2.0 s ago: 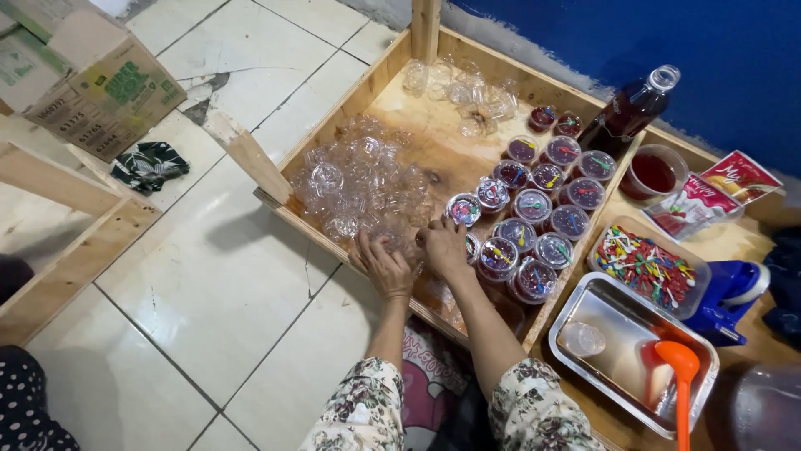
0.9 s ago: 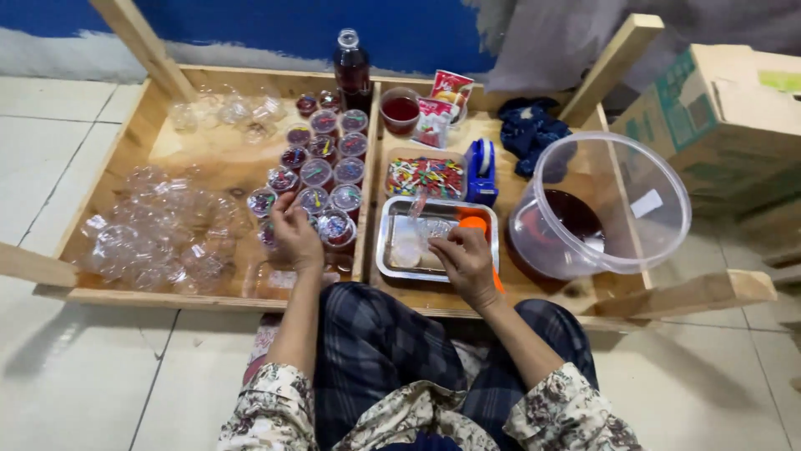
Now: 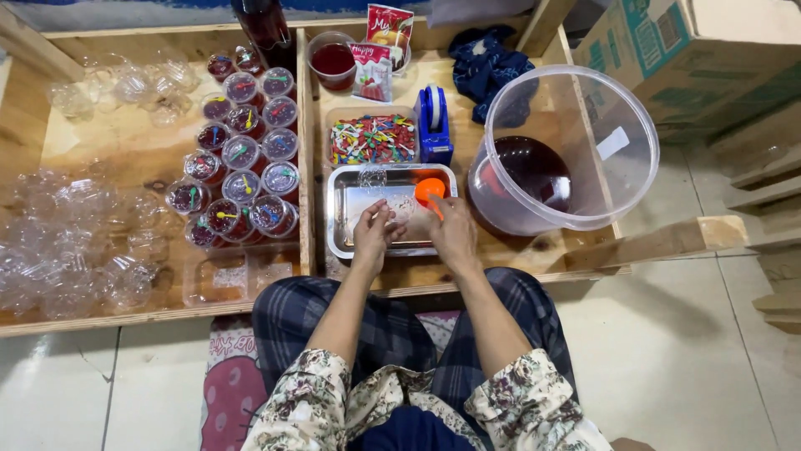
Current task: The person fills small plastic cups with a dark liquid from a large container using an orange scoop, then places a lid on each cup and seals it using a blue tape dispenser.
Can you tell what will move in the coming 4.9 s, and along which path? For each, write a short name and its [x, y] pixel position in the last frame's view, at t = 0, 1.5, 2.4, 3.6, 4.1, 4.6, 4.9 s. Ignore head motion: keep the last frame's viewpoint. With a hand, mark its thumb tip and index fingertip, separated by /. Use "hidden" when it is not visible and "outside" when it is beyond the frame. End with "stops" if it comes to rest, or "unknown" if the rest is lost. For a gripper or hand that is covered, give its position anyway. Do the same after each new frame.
orange plastic scoop: [434, 200] [511, 166] [529, 178] [507, 148] [521, 191] [518, 141] [499, 166]
small clear plastic cup with hinged lid: [389, 214] [384, 220] [408, 205] [423, 211] [417, 219] stops
left hand: [386, 206]/[383, 202] [372, 218]/[370, 210] [397, 194]/[398, 192] [412, 187]/[417, 190] [407, 193]/[413, 195] stops
right hand: [431, 215]/[429, 199] [537, 183]/[537, 178] [551, 172]/[551, 175] [534, 152]/[531, 153] [533, 177]/[530, 182] [543, 143]/[544, 150] [526, 169]/[519, 172]

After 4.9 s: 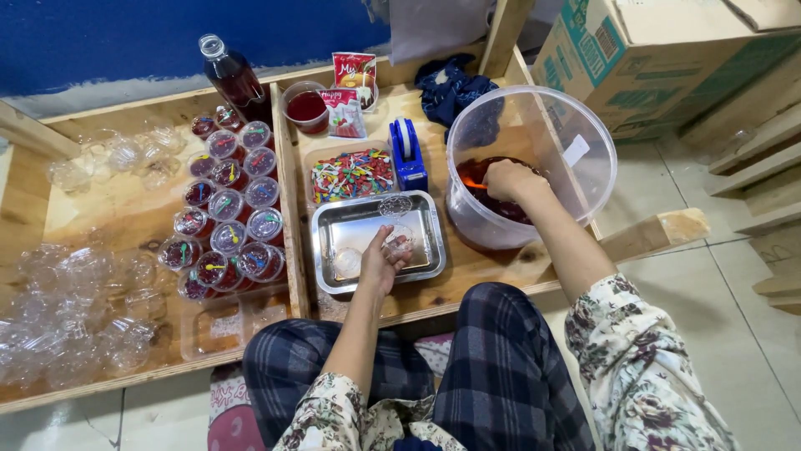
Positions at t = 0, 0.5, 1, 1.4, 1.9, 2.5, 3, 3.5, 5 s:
orange plastic scoop: [476, 185] [503, 207] [507, 178] [533, 213] [498, 202] [496, 166] [519, 211] [488, 189] [479, 174]
right hand: [495, 186]/[490, 190] [526, 198]/[522, 200] [531, 174]/[532, 177] [537, 194]/[540, 196] [509, 192]/[507, 193] [519, 157]/[517, 165] [530, 190]/[529, 193] [506, 187]/[503, 189] [499, 166]/[497, 173]

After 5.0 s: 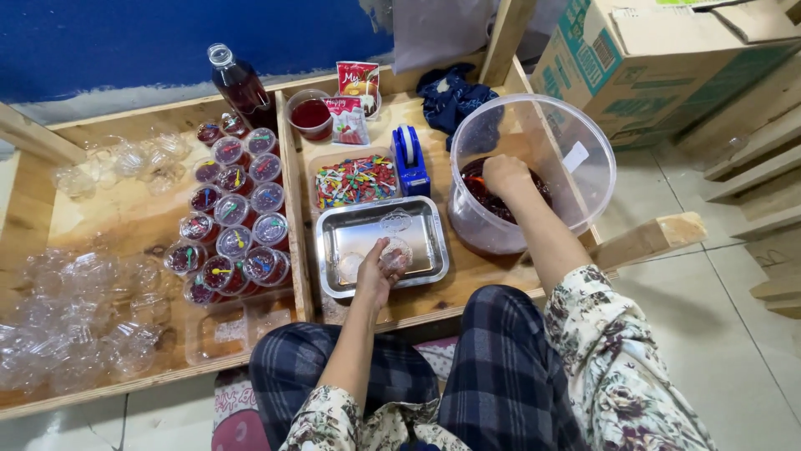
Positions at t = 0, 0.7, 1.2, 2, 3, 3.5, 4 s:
orange plastic scoop: [478, 179] [524, 218] [480, 192] [488, 202] [533, 181] [526, 180] [465, 205]
small clear plastic cup with hinged lid: [396, 257] [395, 261] [395, 263] [393, 264] [416, 256] [430, 216] [423, 221]
left hand: [379, 238]/[386, 240] [379, 242]/[387, 244] [379, 246]/[386, 248] [377, 247]/[383, 248] [398, 235]/[409, 236] [411, 201]/[425, 199] [402, 198]/[415, 199]
right hand: [498, 171]/[496, 178] [534, 202]/[533, 203] [492, 186]/[490, 187] [502, 203]/[500, 203] [606, 155]/[596, 145] [612, 153]/[606, 137] [515, 214]/[511, 208]

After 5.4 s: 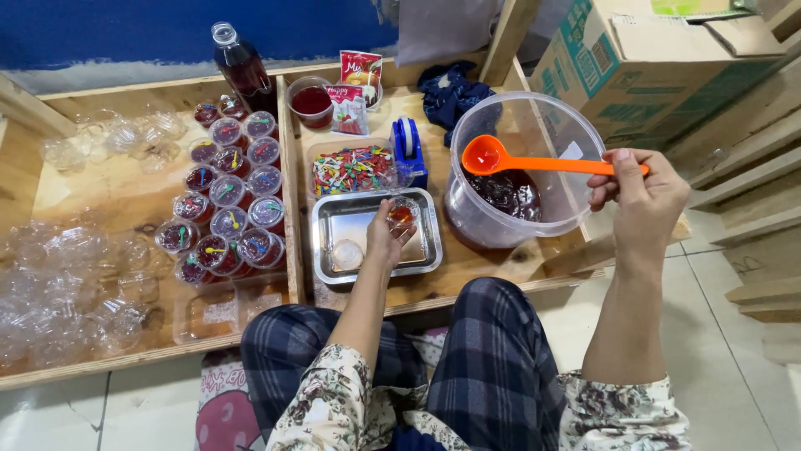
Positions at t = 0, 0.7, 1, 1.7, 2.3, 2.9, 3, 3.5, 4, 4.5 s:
orange plastic scoop: [538, 163] [440, 194] [437, 186] [497, 195] [530, 159] [426, 195] [437, 188] [502, 181] [518, 180] [496, 172]
right hand: [625, 150]/[610, 155] [482, 202]/[476, 201] [493, 207]/[486, 203] [517, 181]/[512, 183] [619, 146]/[605, 147] [477, 211]/[469, 207] [498, 207]/[490, 203] [529, 177]/[525, 175] [585, 162]/[573, 162] [581, 162]/[569, 155]

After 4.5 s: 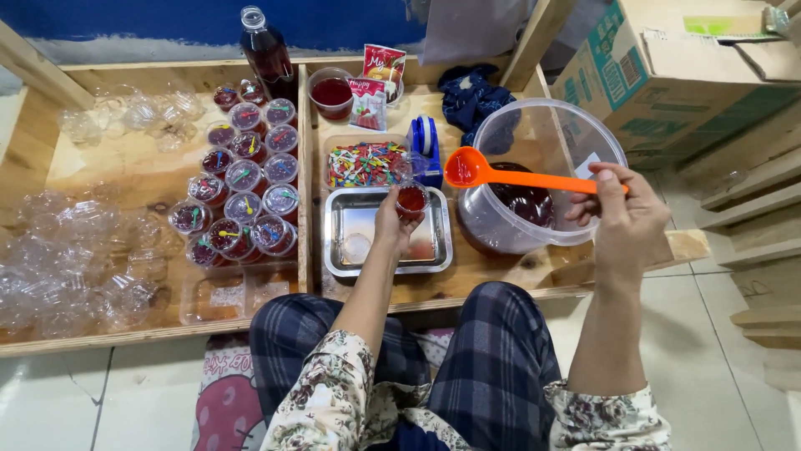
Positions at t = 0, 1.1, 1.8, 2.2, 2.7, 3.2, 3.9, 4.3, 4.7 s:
orange plastic scoop: [519, 178] [548, 174] [482, 171] [432, 215] [427, 243] stops
small clear plastic cup with hinged lid: [411, 200] [414, 203] [395, 202] [384, 206] [388, 207] [395, 206] [402, 203] stops
left hand: [392, 186]/[405, 189] [393, 191]/[407, 192] [376, 185]/[383, 194] [363, 189]/[371, 198] [369, 189]/[373, 196] [366, 186]/[382, 194] [399, 193]/[391, 187] stops
right hand: [606, 174]/[594, 166] [635, 195]/[623, 188] [517, 223]/[513, 214] [450, 241]/[438, 229] [430, 243]/[430, 232] [419, 202]/[405, 186] [413, 190]/[413, 185] [413, 191]/[410, 189] [411, 187]/[407, 193]

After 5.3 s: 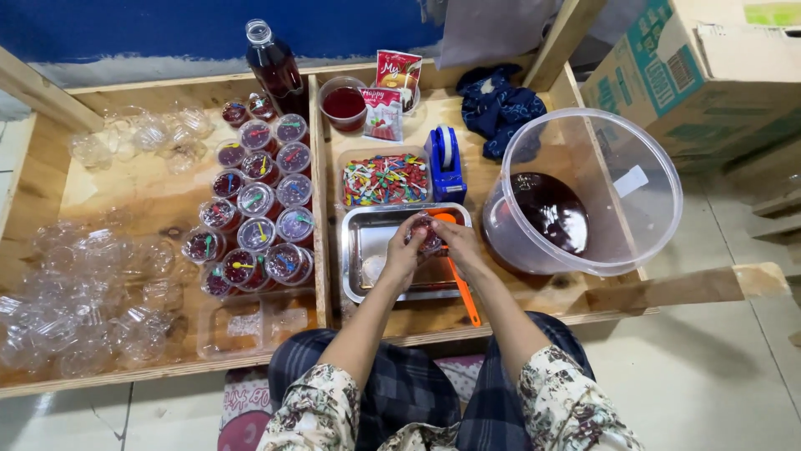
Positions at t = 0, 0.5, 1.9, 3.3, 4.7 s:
small clear plastic cup with hinged lid: [425, 234] [428, 237] [430, 243] [429, 251] [423, 249]
left hand: [424, 226]/[420, 211] [427, 229]/[424, 212] [425, 233]/[423, 229] [427, 237]/[427, 234] [413, 235]/[416, 235]

